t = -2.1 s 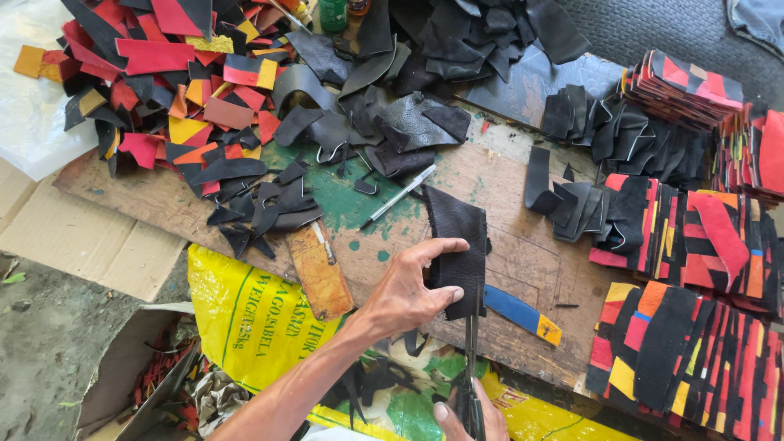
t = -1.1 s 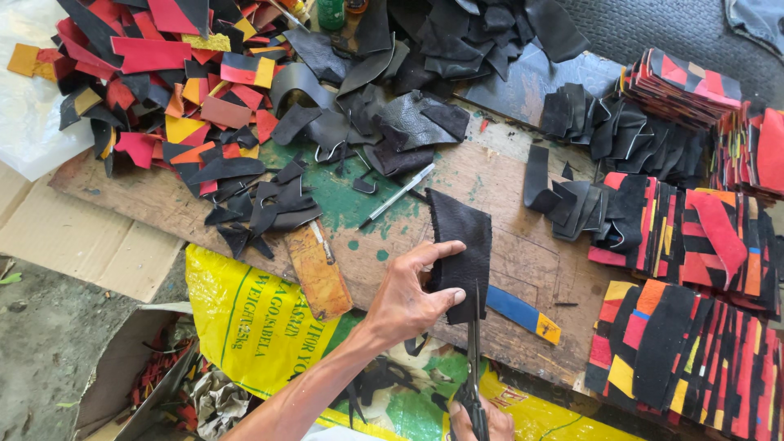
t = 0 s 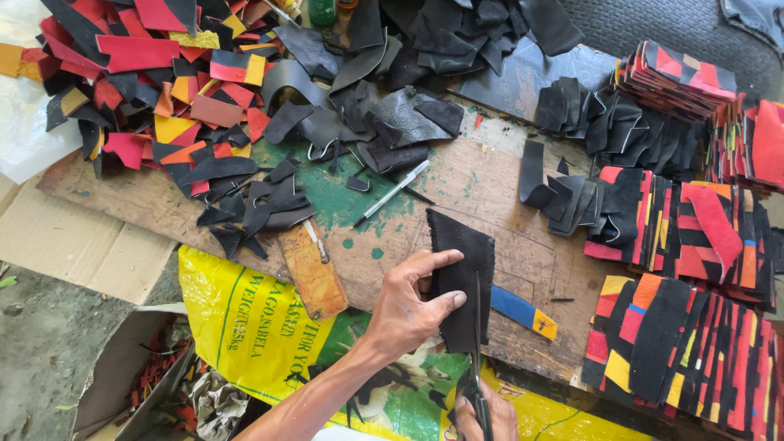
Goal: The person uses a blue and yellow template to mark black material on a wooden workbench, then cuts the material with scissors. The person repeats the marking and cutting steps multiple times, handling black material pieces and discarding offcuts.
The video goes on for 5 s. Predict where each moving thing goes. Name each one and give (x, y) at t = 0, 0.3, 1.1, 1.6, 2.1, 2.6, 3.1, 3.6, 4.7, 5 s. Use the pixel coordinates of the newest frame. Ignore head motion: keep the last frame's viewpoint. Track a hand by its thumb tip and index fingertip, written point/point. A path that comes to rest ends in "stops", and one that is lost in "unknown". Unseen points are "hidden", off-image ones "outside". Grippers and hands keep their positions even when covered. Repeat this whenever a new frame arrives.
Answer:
black-handled scissors: (475, 367) (477, 372) (483, 372) (481, 371) (478, 373) (485, 365) (493, 363) (487, 372) (470, 367) (487, 365)
wide black leather strip: (464, 278) (467, 280) (470, 310) (468, 312) (469, 317) (467, 338) (429, 308) (423, 304) (415, 322) (409, 306)
long tapered black leather offcut: hidden hidden hidden hidden hidden hidden (468, 319) (467, 319) (465, 318) (470, 294)
left hand: (463, 299)/(463, 257) (463, 305)/(466, 263) (468, 304)/(466, 268) (466, 306)/(467, 270) (466, 312)/(467, 277) (475, 328)/(477, 291) (448, 284)/(454, 263) (436, 294)/(445, 277) (455, 305)/(445, 295) (436, 274)/(434, 239)
right hand: (465, 399)/(459, 388) (458, 394)/(460, 381) (467, 398)/(465, 378) (470, 394)/(473, 376) (460, 395)/(463, 384) (468, 388)/(465, 370) (463, 390)/(465, 392) (459, 396)/(462, 388) (458, 400)/(453, 395) (466, 388)/(466, 401)

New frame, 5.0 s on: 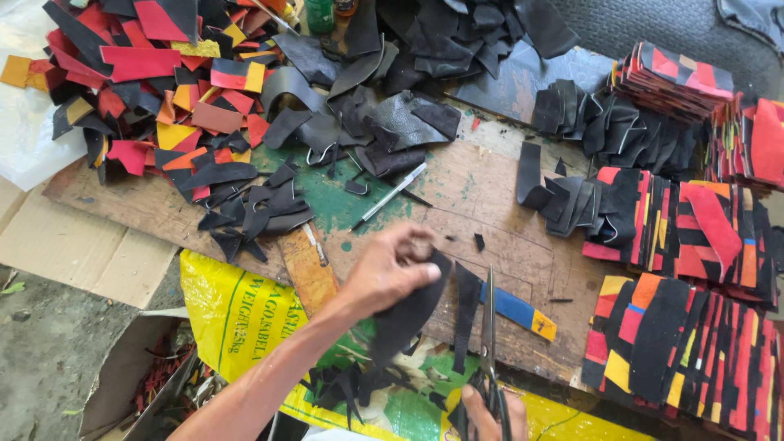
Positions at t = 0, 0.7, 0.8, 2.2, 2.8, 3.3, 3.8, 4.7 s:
black-handled scissors: (488, 367) (532, 335) (520, 327) (502, 310) hidden hidden (535, 312) (535, 312)
wide black leather strip: (408, 309) (418, 255) (413, 257) (510, 163) stops
short black leather offcut: (409, 322) (409, 322) (409, 322) (409, 322) (409, 322) (409, 322) (409, 322) (356, 221)
curved jagged black leather scrap: hidden hidden hidden hidden (319, 128) (249, 35) (408, 199) (494, 218)
left hand: (434, 277)/(432, 242) (383, 251)/(379, 225) (382, 255)/(382, 232) (383, 226)/(399, 205) (293, 139)/(277, 114) (179, 14)/outside (339, 223)/(327, 197) (360, 258)/(367, 219)
right hand: (467, 390)/(467, 403) (521, 360)/(545, 363) (516, 352)/(545, 344) (506, 322)/(517, 302) (398, 160)/(408, 133) (403, 154)/(411, 129) (436, 215)/(443, 204) (518, 247)/(515, 225)

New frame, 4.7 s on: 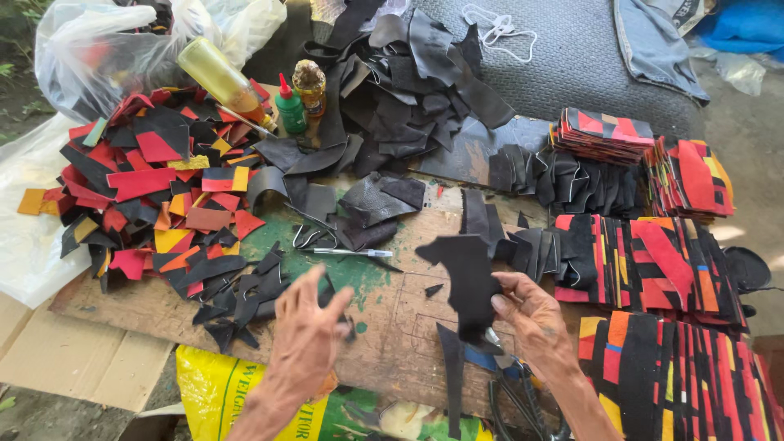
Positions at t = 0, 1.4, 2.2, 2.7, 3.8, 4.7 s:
long tapered black leather offcut: (452, 371) (293, 288) (279, 274) stops
curved jagged black leather scrap: (468, 276) (397, 331) (439, 337) (406, 322) (410, 149) (455, 135)
L-shaped black leather piece: hidden hidden hidden hidden (331, 81) (339, 112)
left hand: (347, 330)/(349, 292) (274, 270)/(262, 249) (413, 328)/(411, 305) (377, 312)/(403, 288) (333, 131)/(332, 120) (322, 138)/(328, 123)
right hand: (494, 300)/(488, 279) (440, 333)/(441, 304) (468, 360)/(457, 327) (437, 332)/(429, 323) (422, 165)/(424, 146) (464, 149)/(467, 134)

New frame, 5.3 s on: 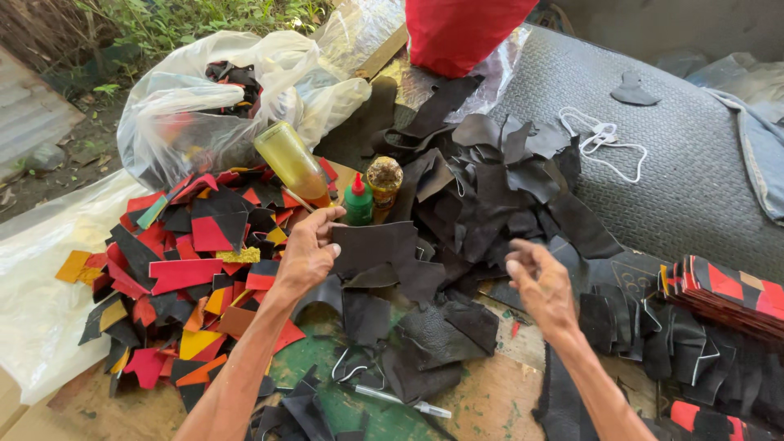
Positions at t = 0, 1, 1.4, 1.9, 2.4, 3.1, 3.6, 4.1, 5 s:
L-shaped black leather piece: (386, 254) outside outside outside outside outside outside outside outside
white marking pen: (402, 401) (402, 401) (414, 399) (414, 386) (413, 388) (411, 437) outside (371, 424) (380, 435)
left hand: (337, 249)/(344, 213) outside (389, 389)/(400, 367) (369, 381)/(395, 364) (374, 392)/(390, 373) outside outside outside/(383, 433) outside
right hand: (511, 263)/(512, 242) outside outside outside outside outside outside outside outside

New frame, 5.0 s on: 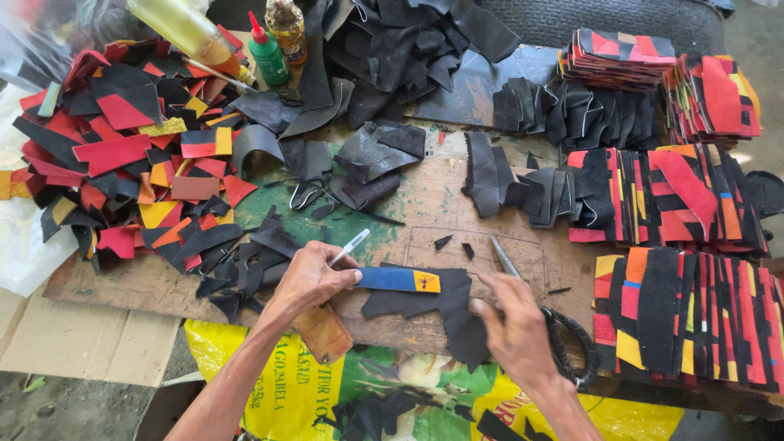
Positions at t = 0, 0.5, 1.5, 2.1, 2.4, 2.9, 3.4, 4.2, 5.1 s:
L-shaped black leather piece: (439, 304) (465, 277) (445, 262) stops
white marking pen: (347, 250) (274, 212) (378, 252) (365, 240) (368, 242) stops
blue and yellow template: (397, 281) (360, 222) (423, 285) stops
left hand: (356, 276)/(355, 267) (308, 237)/(309, 226) (384, 276)/(381, 268) (370, 270)/(361, 261) (374, 275)/(364, 265) stops
right hand: (480, 303)/(483, 275) (494, 312)/(499, 304) (494, 292)/(490, 269) (465, 309)/(462, 289) (475, 309)/(477, 284) (473, 314)/(459, 292) (469, 314)/(459, 293) (472, 319)/(459, 296) (467, 324)/(438, 292)

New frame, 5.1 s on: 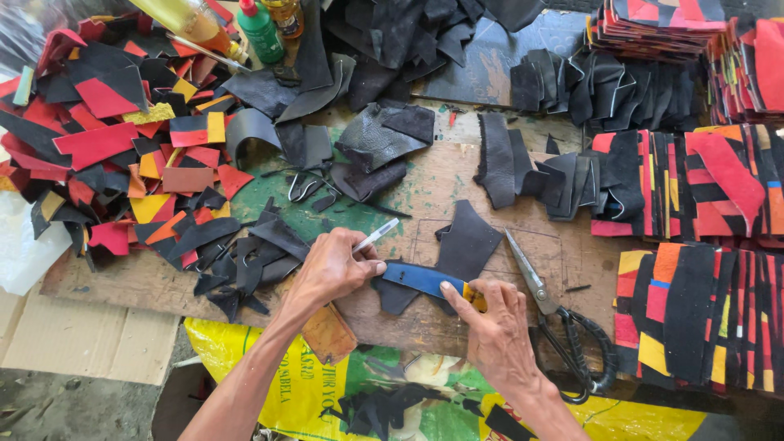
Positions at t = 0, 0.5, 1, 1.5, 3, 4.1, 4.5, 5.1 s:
white marking pen: (374, 236) (374, 239) (373, 239) (372, 241) (312, 151) (483, 259) (397, 250) (372, 256)
left hand: (379, 267)/(371, 262) (382, 271)/(371, 263) (379, 271)/(371, 263) (377, 270)/(370, 263) (334, 177)/(344, 179) (462, 288)/(478, 275) (408, 267)/(409, 259) (378, 265)/(382, 255)
right hand: (477, 319)/(447, 286) (475, 323)/(447, 287) (473, 323)/(447, 289) (473, 323)/(447, 292) (438, 325)/(415, 273) (408, 341)/(410, 303) (425, 328)/(408, 283) (461, 302)/(403, 272)

